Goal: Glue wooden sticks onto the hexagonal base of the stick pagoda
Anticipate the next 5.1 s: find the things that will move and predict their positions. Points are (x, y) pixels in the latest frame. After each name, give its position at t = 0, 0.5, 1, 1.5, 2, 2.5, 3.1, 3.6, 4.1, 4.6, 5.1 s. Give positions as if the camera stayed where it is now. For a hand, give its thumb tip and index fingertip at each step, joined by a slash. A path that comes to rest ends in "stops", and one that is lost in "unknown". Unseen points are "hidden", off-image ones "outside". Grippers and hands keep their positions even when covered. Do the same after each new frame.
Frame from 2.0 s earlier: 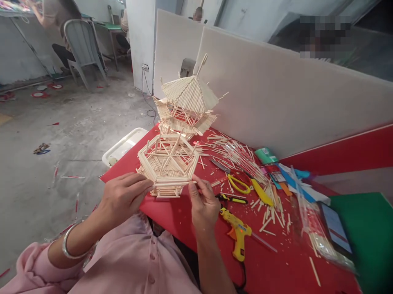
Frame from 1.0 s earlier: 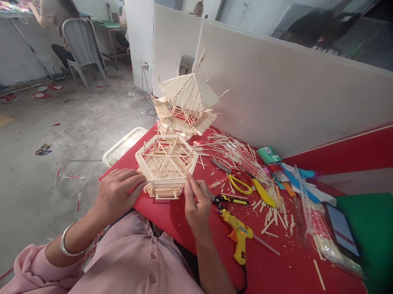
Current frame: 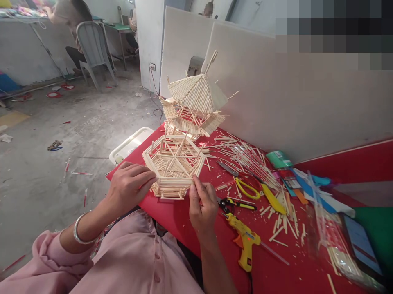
thin wooden stick: (174, 179) (174, 178) (174, 178) (175, 179) (175, 179) (177, 183) (249, 230) (252, 203) (242, 206) (229, 213) (224, 213)
black and yellow snips: (232, 203) (232, 203) (232, 203) (232, 203) (232, 203) (232, 203) (232, 203) (340, 215) (281, 272) (215, 244) (209, 241)
left hand: (153, 177)/(155, 179) (156, 175)/(154, 179) (156, 174)/(153, 179) (156, 174)/(152, 180) (158, 175)/(152, 180) (156, 183)/(151, 186) (228, 227)/(213, 229) (237, 210)/(220, 212) (223, 212)/(216, 214) (208, 213)/(205, 215) (199, 215)/(202, 212)
right hand: (194, 188)/(192, 173) (194, 188)/(192, 173) (193, 188)/(193, 173) (193, 189)/(192, 174) (193, 189)/(192, 174) (214, 206)/(215, 187) (248, 205)/(236, 199) (313, 214)/(302, 209) (246, 260)/(230, 232) (201, 235)/(203, 212) (197, 233)/(201, 211)

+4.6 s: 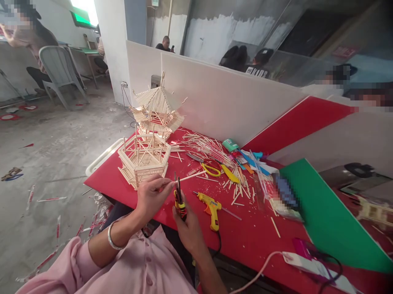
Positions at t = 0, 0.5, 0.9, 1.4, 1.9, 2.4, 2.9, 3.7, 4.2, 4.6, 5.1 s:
thin wooden stick: (187, 178) (185, 180) (184, 184) (181, 182) (178, 191) (173, 187) (174, 195) (167, 201) (170, 191) (163, 191) (164, 184)
black and yellow snips: (180, 202) (177, 202) (176, 205) (179, 209) (188, 210) (205, 203) (192, 221) (228, 197) (190, 200) stops
scissors with yellow and red handles: (206, 167) (206, 167) (206, 167) (206, 167) (206, 167) (206, 167) (206, 167) (206, 167) (204, 165) (204, 165) (190, 200)
left hand: (173, 181)/(173, 186) (167, 186)/(171, 185) (167, 189)/(170, 191) (166, 186)/(165, 195) (177, 189)/(177, 196) (176, 188)/(179, 186) (176, 194)/(179, 184) (172, 200)/(172, 205) (174, 191)/(173, 195) (166, 189)/(166, 191) (164, 183)/(166, 186)
right hand: (174, 206)/(176, 191) (172, 207)/(175, 191) (172, 208)/(171, 197) (175, 215)/(177, 198) (183, 223)/(176, 225) (196, 215)/(193, 215) (194, 246)/(182, 243) (217, 204)/(214, 204) (212, 171)/(211, 162) (211, 168)/(208, 157) (184, 202)/(182, 184)

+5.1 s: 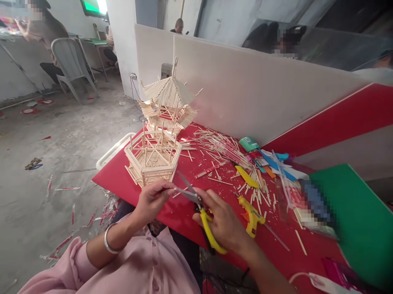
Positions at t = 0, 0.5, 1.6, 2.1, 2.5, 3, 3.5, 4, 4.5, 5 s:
thin wooden stick: (173, 189) (163, 191) (169, 196) (148, 170) (136, 163) (138, 165) (138, 163) (139, 163) (147, 164) (163, 165)
scissors with yellow and red handles: (201, 208) (188, 210) (201, 165) stops
yellow hot glue gun: (252, 216) (252, 216) (252, 216) (254, 218) (226, 201) (175, 169) (172, 169) (170, 169) (178, 168) (200, 173)
left hand: (173, 190)/(175, 192) (166, 191)/(170, 197) (163, 198)/(168, 197) (142, 171)/(143, 174) (129, 162)/(130, 165) (131, 163)/(132, 166) (133, 163)/(133, 164) (136, 162)/(137, 164) (141, 166)/(145, 165) (149, 168)/(157, 168)
right hand: (195, 211)/(193, 189) (179, 214)/(179, 192) (171, 197)/(166, 198) (251, 223)/(256, 222) unknown

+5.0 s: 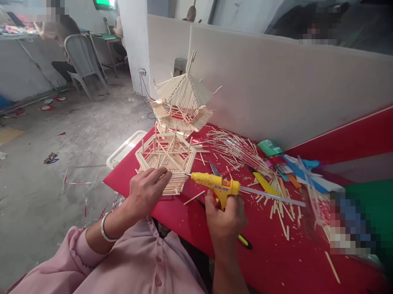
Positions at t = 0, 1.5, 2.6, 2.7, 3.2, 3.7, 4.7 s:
thin wooden stick: (177, 173) (179, 172) (180, 172) (180, 172) (180, 172) (180, 172) (168, 173)
left hand: (161, 176)/(170, 176) (161, 176)/(171, 177) (164, 176)/(170, 177) (163, 176)/(170, 177) (164, 176)/(170, 177) (164, 176)/(170, 177) (146, 172)/(150, 171)

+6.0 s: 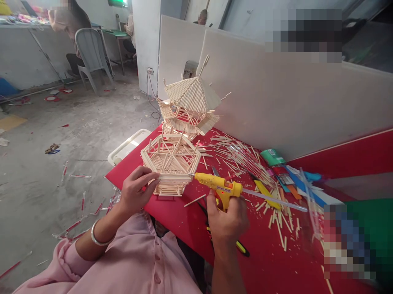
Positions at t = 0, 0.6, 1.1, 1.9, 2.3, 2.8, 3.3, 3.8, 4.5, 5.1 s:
thin wooden stick: (174, 176) (174, 175) (174, 177) (168, 173) (168, 173) (168, 173) (164, 172) (161, 171) (166, 170) (170, 170)
yellow hot glue gun: (222, 188) (224, 189) (228, 204) (227, 240) (231, 239) stops
left hand: (156, 179)/(161, 176) (156, 179)/(161, 176) (156, 180)/(160, 176) (163, 181)/(158, 156) (166, 180)/(164, 156) (165, 177)/(165, 157) (163, 177)/(164, 164) (156, 172)/(163, 167) stops
right hand: (213, 189)/(225, 188) (216, 190)/(222, 193) (222, 211)/(229, 212) (235, 233)/(239, 221) (221, 205)/(219, 199) (176, 168)/(170, 159) (165, 162)/(160, 158) (174, 175)/(168, 171) (184, 178)/(179, 171) (191, 174)/(190, 163)

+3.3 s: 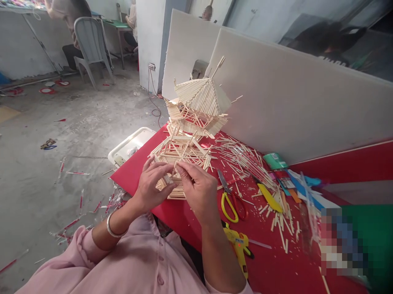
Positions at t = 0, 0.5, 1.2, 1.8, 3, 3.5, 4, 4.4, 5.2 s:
thin wooden stick: (181, 179) (177, 178) (186, 178) (192, 180) stops
left hand: (175, 182)/(176, 169) (168, 176)/(176, 171) (170, 176)/(176, 172) (169, 176)/(175, 172) (185, 176)/(188, 150) (185, 175)/(191, 154) (181, 174)/(187, 153) (168, 178)/(176, 169) (172, 173)/(175, 174)
right hand: (180, 168)/(174, 163) (187, 180)/(180, 176) (198, 184)/(193, 176) (204, 180)/(203, 167) (203, 174)/(197, 170) (203, 175)/(198, 171) (206, 176)/(201, 169) (198, 188)/(194, 177) (187, 189)/(186, 177)

